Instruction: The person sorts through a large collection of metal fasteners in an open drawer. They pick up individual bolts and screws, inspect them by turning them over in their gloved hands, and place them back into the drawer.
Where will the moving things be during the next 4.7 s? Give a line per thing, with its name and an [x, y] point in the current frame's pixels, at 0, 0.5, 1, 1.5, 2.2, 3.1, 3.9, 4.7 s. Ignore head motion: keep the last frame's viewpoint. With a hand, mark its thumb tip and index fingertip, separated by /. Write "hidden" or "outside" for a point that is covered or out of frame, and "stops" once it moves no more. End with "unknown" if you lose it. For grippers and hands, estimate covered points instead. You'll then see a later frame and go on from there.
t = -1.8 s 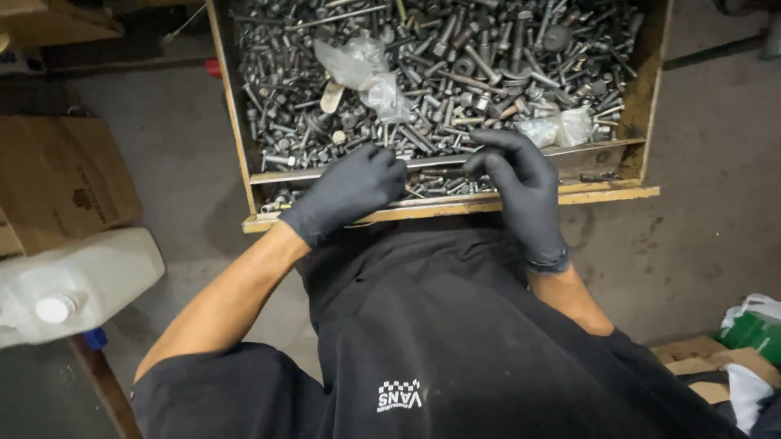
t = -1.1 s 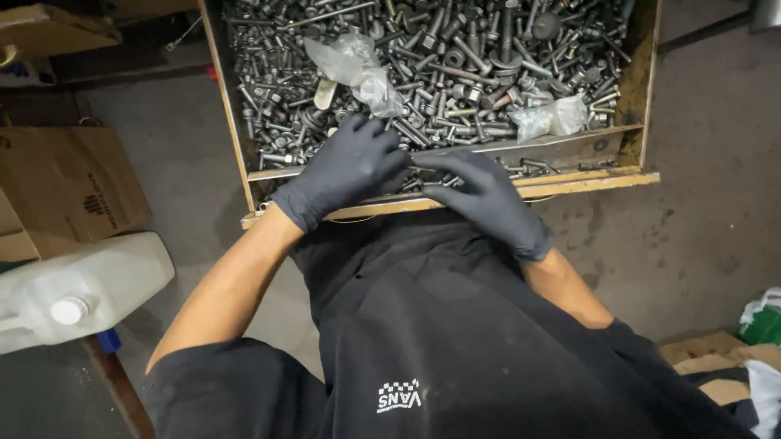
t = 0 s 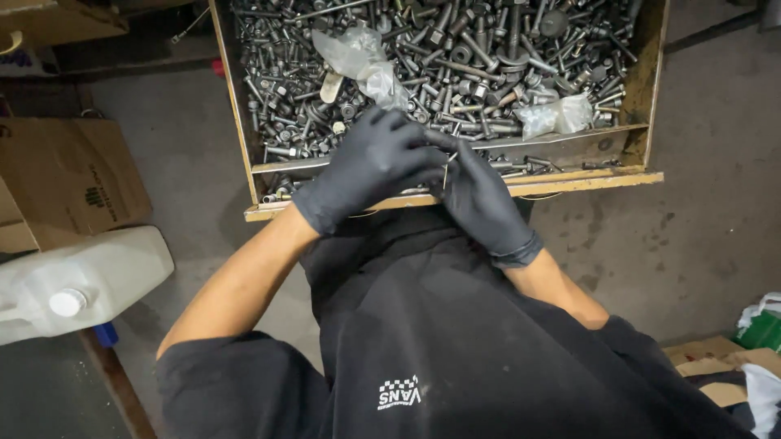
long thin copper-headed screw: [447, 173] [464, 184] [482, 196] [503, 209] [540, 246] hidden hidden hidden
short brass bolt: hidden hidden hidden [454, 203] [489, 263] hidden hidden hidden
left hand: [451, 174]/[444, 160] [410, 180]/[399, 180] [413, 177]/[400, 174] [447, 207]/[417, 199] [465, 268]/[473, 247] outside [375, 177]/[372, 177] [407, 173]/[398, 175]
right hand: [456, 134]/[417, 123] [490, 112]/[459, 113] [495, 122]/[465, 124] [451, 213]/[460, 180] [502, 269]/[497, 243] [563, 113]/[558, 88] [523, 113]/[512, 95] [513, 132]/[490, 118]

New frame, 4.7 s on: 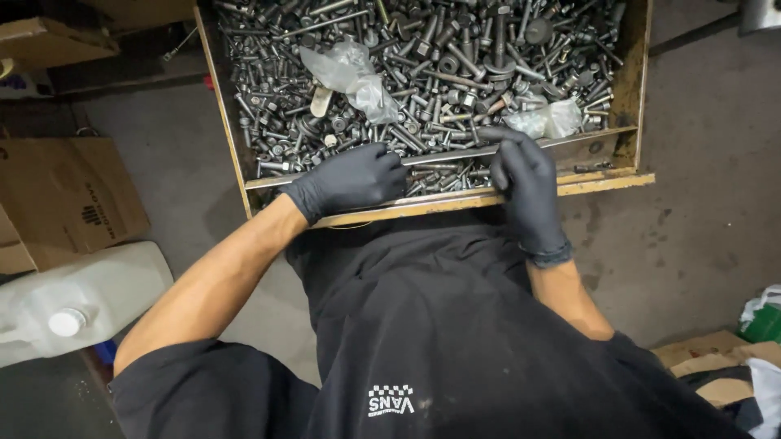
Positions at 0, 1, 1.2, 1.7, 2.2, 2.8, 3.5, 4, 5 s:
long thin copper-headed screw: hidden [442, 189] [436, 189] [443, 185] [420, 159] [473, 126] outside [487, 137] [473, 151]
left hand: [401, 183]/[393, 185] [398, 200]/[397, 195] [389, 190]/[389, 192] [362, 175]/[377, 204] [327, 154]/[323, 150] [375, 128]/[368, 114] [415, 44]/[421, 78] [455, 177]/[452, 169] [381, 183]/[379, 180]
right hand: [504, 141]/[481, 128] [403, 196]/[400, 174] [400, 190]/[396, 175] [411, 178]/[407, 179] [385, 155]/[380, 142] [434, 120]/[437, 105] outside [524, 99]/[458, 87] [497, 119]/[447, 107]

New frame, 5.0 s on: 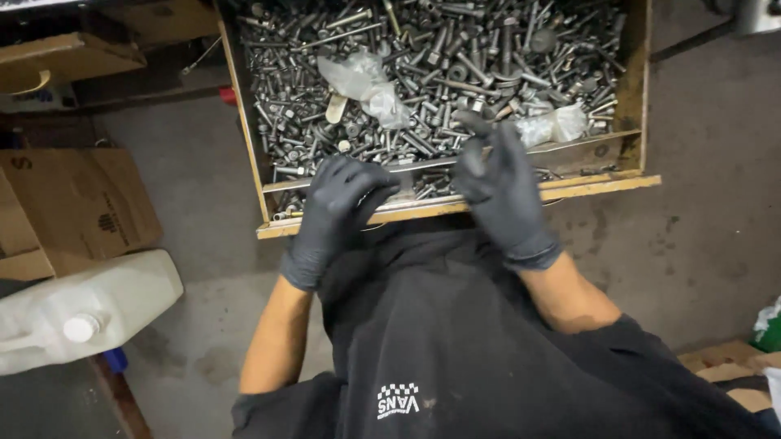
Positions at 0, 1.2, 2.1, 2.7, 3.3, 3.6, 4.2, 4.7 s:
long thin copper-headed screw: [484, 152] hidden [469, 209] [477, 223] hidden hidden hidden hidden
short silver bolt: hidden hidden [418, 227] [426, 244] hidden hidden hidden hidden
left hand: [396, 183]/[394, 181] [376, 191]/[367, 184] [414, 237]/[413, 214] [429, 258]/[427, 234] outside outside/[321, 7] [423, 187]/[429, 173] [420, 188]/[415, 175]
right hand: [508, 122]/[459, 112] [518, 111]/[481, 104] [420, 221]/[419, 205] [432, 244]/[433, 225] [493, 125]/[464, 119] [534, 104]/[504, 91] [566, 121]/[538, 99] [547, 131]/[518, 114]

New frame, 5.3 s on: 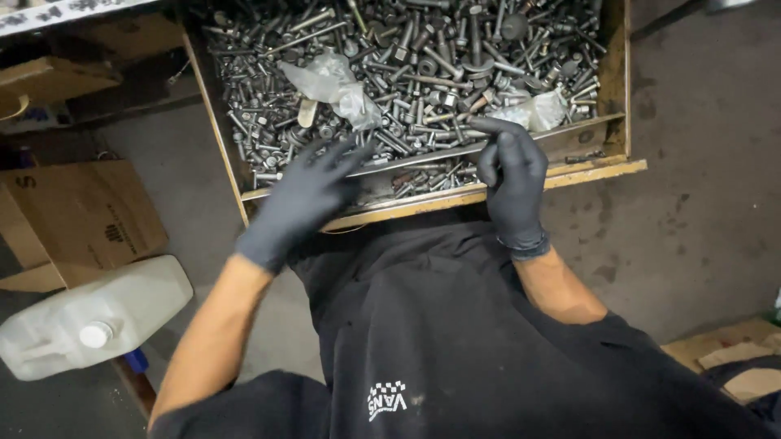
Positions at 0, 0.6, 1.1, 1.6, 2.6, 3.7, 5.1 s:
left hand: [360, 192]/[360, 184] [382, 191]/[387, 185] [388, 186]/[394, 180] [401, 187]/[394, 186] [391, 169]/[388, 170] [402, 186]/[395, 181] [393, 188]/[393, 178]
right hand: [504, 131]/[474, 118] [509, 128]/[480, 117] [503, 125]/[473, 118] [491, 121]/[460, 108] [457, 114]/[424, 137] [471, 114]/[431, 117] [489, 115]/[440, 116]

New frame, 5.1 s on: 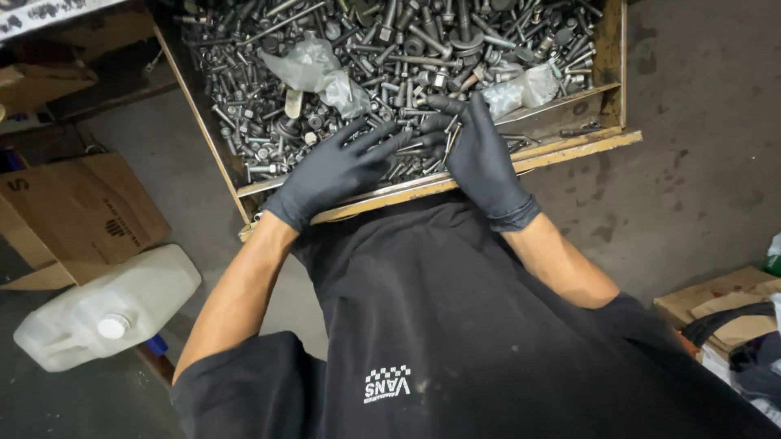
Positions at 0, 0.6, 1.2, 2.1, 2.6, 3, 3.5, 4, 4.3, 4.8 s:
long thin copper-headed screw: [451, 135] [439, 146] [449, 137] [465, 126] [471, 126] [472, 125] [502, 107] [516, 107] [520, 100] [514, 104]
left hand: [385, 175]/[384, 166] [383, 167]/[380, 162] [311, 196]/[311, 191] [369, 183]/[364, 181] [412, 165]/[424, 163] [387, 172]/[399, 175] [419, 164]/[460, 158] [409, 165]/[455, 154] [410, 171]/[414, 170] [416, 166]/[443, 163]
right hand: [477, 96]/[428, 99] [466, 100]/[419, 101] [484, 90]/[433, 93] [501, 86]/[446, 87] [509, 85]/[455, 84] [509, 87]/[455, 90] [543, 72]/[487, 70] [559, 71]/[504, 67] [559, 72]/[506, 64] [552, 72]/[500, 72]

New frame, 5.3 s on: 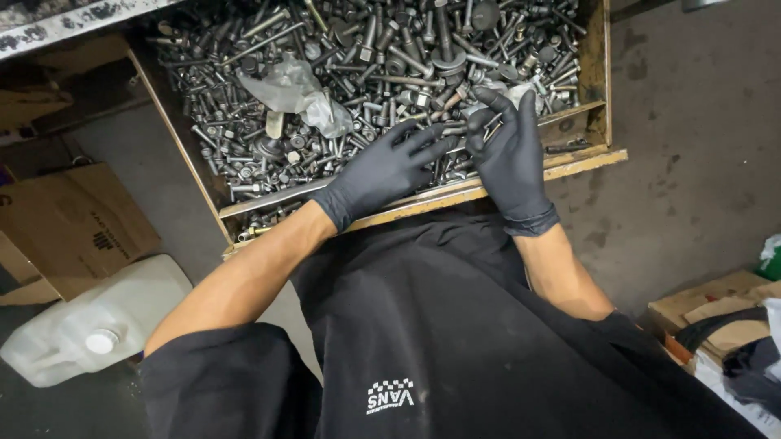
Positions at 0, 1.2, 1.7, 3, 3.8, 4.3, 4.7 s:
left hand: [424, 173]/[422, 173] [463, 159]/[458, 155] [449, 176]/[451, 173] [425, 178]/[436, 174] [390, 195]/[384, 186] [422, 176]/[427, 173] [402, 177]/[413, 173]
right hand: [534, 99]/[478, 92] [471, 123]/[432, 118] [567, 101]/[538, 108] [559, 104]/[531, 124] [555, 106]/[527, 125] [552, 105]/[522, 121] [548, 108]/[517, 125]

